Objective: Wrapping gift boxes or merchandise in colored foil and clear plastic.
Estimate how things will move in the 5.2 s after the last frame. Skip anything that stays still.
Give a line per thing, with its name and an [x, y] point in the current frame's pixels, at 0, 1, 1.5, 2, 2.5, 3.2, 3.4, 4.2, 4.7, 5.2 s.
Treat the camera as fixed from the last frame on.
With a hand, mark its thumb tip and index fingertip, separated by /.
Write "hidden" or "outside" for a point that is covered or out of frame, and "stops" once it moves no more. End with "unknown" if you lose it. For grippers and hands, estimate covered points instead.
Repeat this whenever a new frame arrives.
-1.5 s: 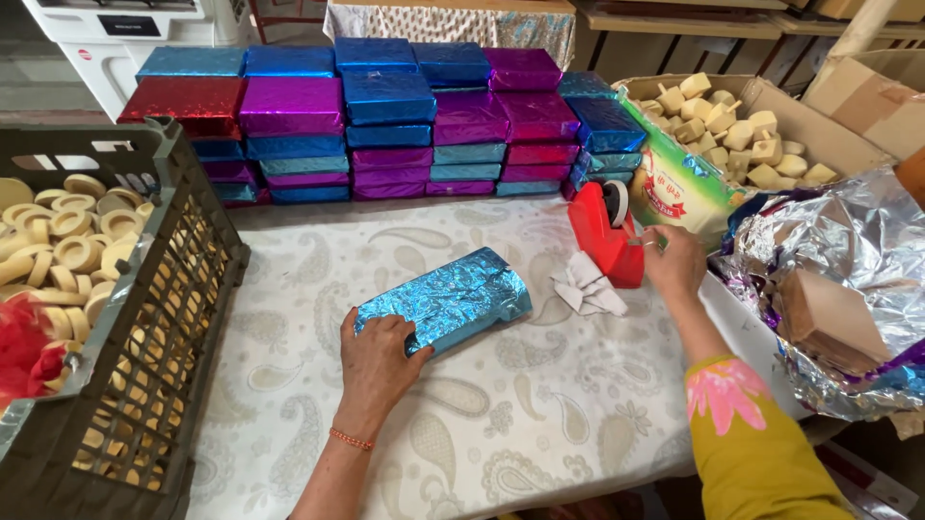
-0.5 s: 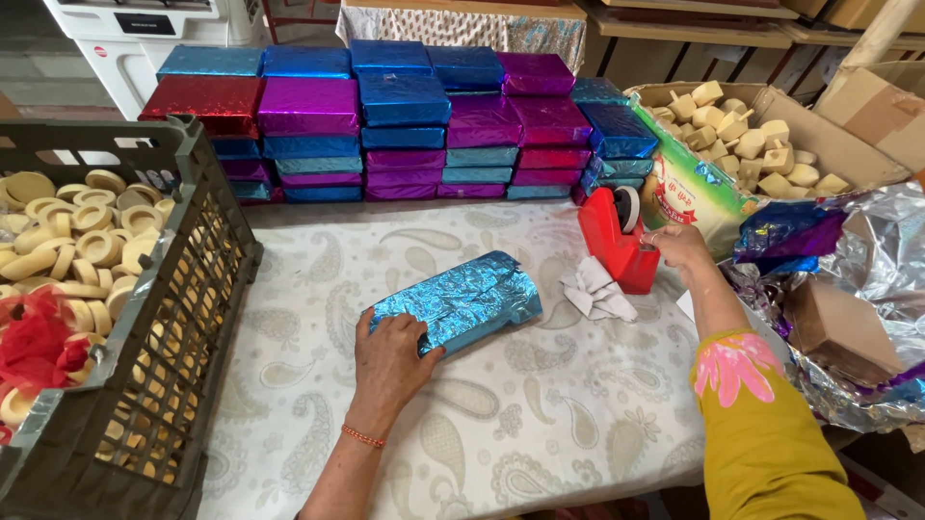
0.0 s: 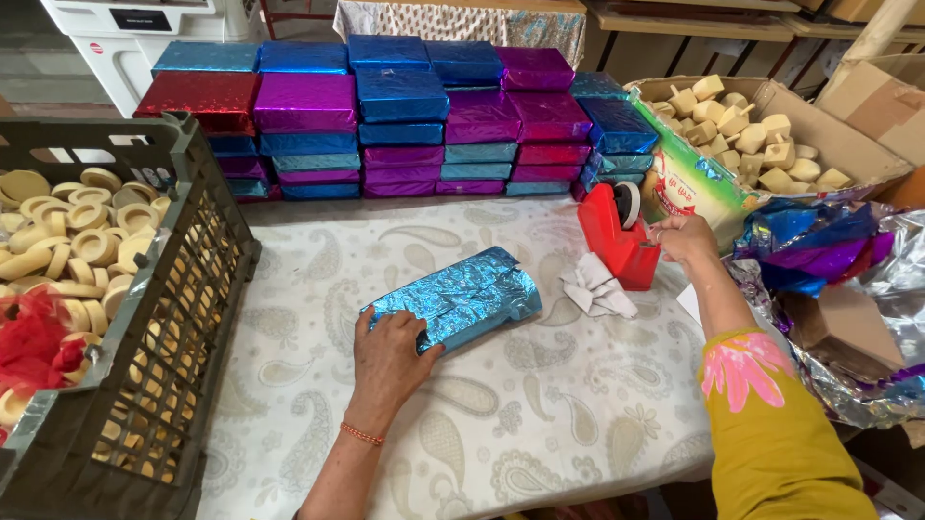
left hand: [441, 349]/[426, 330] [441, 350]/[426, 331] [442, 350]/[427, 331] [441, 350]/[426, 329] [442, 348]/[425, 328] [437, 356]/[410, 298] [436, 357]/[410, 298] [435, 356]/[412, 302] [441, 359]/[429, 312] [437, 357]/[427, 315]
right hand: [652, 233]/[651, 231] [662, 257]/[661, 255] [654, 252]/[651, 258] [651, 254]/[649, 261] [611, 262]/[606, 265] [423, 323]/[436, 331] [422, 324]/[440, 331] [439, 342]/[476, 345] [515, 282]/[517, 273] [530, 314]/[496, 294]

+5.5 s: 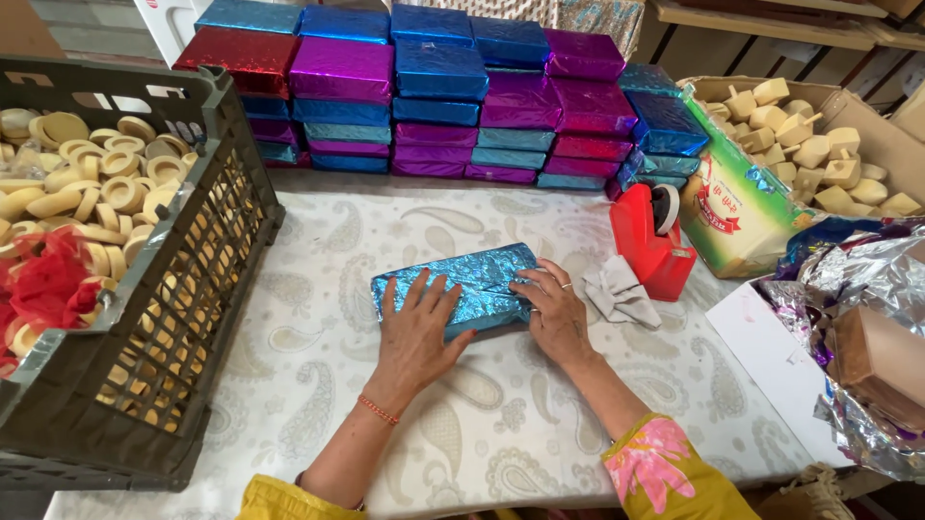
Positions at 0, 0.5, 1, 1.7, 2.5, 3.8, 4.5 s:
left hand: [470, 335]/[456, 288] [509, 294]/[493, 259] [513, 312]/[498, 272] [514, 312]/[497, 264] [510, 315]/[494, 277] stops
right hand: [545, 307]/[513, 286] [539, 297]/[520, 284] [541, 299]/[515, 263] [545, 301]/[518, 275] [654, 244]/[655, 239] [683, 241]/[691, 229] [682, 262]/[690, 255]

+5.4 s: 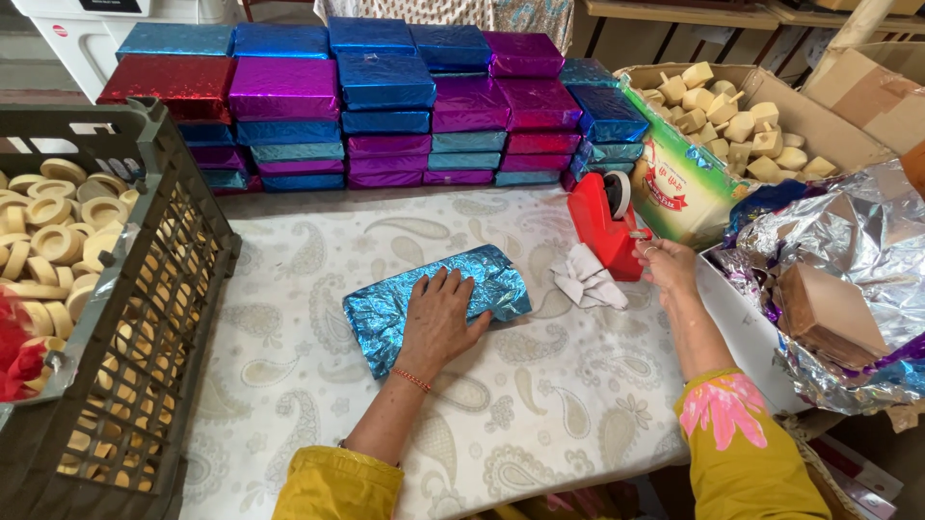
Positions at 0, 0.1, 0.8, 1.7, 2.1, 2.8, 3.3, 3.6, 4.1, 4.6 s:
box wrapped in light blue foil: [435, 305] [435, 304] [435, 303] [434, 303] [435, 302] [439, 303] [448, 296] [453, 297] [452, 300] [460, 291]
left hand: [487, 315]/[468, 281] [487, 316]/[468, 281] [486, 314]/[469, 280] [484, 316]/[469, 277] [485, 316]/[469, 280] [489, 317]/[473, 272] [416, 257]/[403, 246] [409, 262]/[399, 277] [417, 268]/[407, 286] [439, 284]/[426, 277]
right hand: [639, 243]/[638, 247] [639, 243]/[637, 248] [640, 253]/[637, 254] [480, 277]/[492, 286] [480, 282]/[493, 291] [526, 255]/[520, 268] [513, 270]/[525, 283] [480, 313]/[502, 317] [495, 286]/[500, 288] [497, 284]/[493, 282]

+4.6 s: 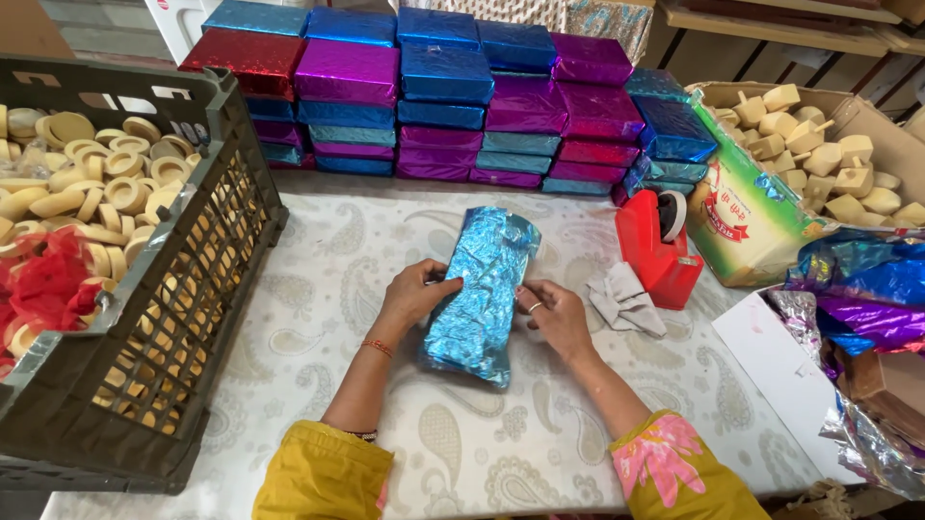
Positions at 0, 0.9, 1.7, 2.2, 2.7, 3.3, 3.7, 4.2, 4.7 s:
box wrapped in light blue foil: [481, 295] [501, 294] [505, 290] [508, 286] [482, 245] [499, 249] [539, 248] [564, 255] [546, 287]
left hand: [461, 284]/[450, 276] [474, 270]/[447, 255] [478, 276]/[450, 251] [478, 271]/[445, 257] [449, 254]/[456, 253] [487, 279]/[491, 279] [535, 330]/[536, 312] [496, 287]/[501, 273] [527, 330]/[513, 278]
right hand: [519, 293]/[517, 290] [539, 277]/[530, 271] [544, 278]/[538, 266] [549, 279]/[545, 260] [553, 283]/[542, 275] [545, 283]/[525, 279] [597, 264]/[572, 259] [623, 254]/[602, 248] [599, 273]/[582, 248]

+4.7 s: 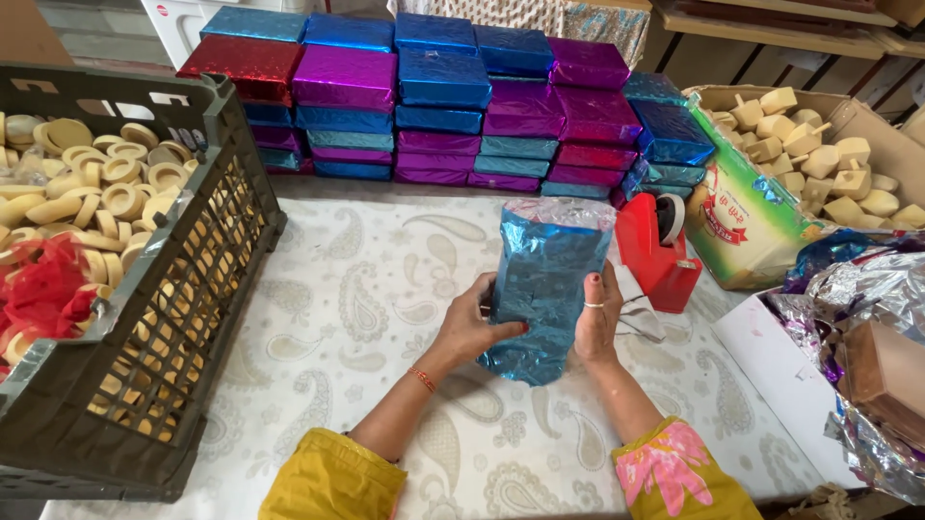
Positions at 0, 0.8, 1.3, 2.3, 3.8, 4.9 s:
box wrapped in light blue foil: [543, 289] [519, 282] [505, 286] [518, 284] [512, 290] [525, 299]
left hand: [525, 332]/[510, 280] [490, 302]/[467, 243] [468, 273]/[453, 249] [508, 305]/[487, 251] [500, 286]/[489, 272] [513, 298]/[500, 283]
right hand: [596, 274]/[579, 250] [527, 297]/[551, 267] [539, 300]/[549, 265] [518, 307]/[540, 268] [539, 304]/[570, 270] [533, 297]/[565, 267]

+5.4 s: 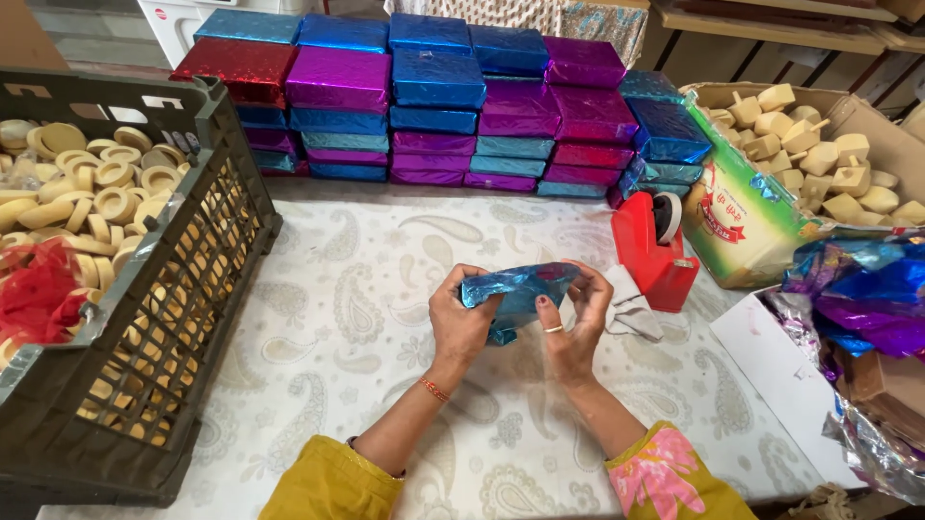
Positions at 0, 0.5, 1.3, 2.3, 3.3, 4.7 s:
left hand: [502, 287]/[490, 281] [502, 285]/[489, 280] [502, 295]/[491, 284] [505, 300]/[491, 286] [496, 314]/[458, 280] [504, 308]/[486, 273]
right hand: [540, 300]/[578, 266] [547, 294]/[564, 291] [572, 301]/[566, 281] [587, 294]/[585, 305] [523, 299]/[537, 281] [521, 298]/[535, 285]

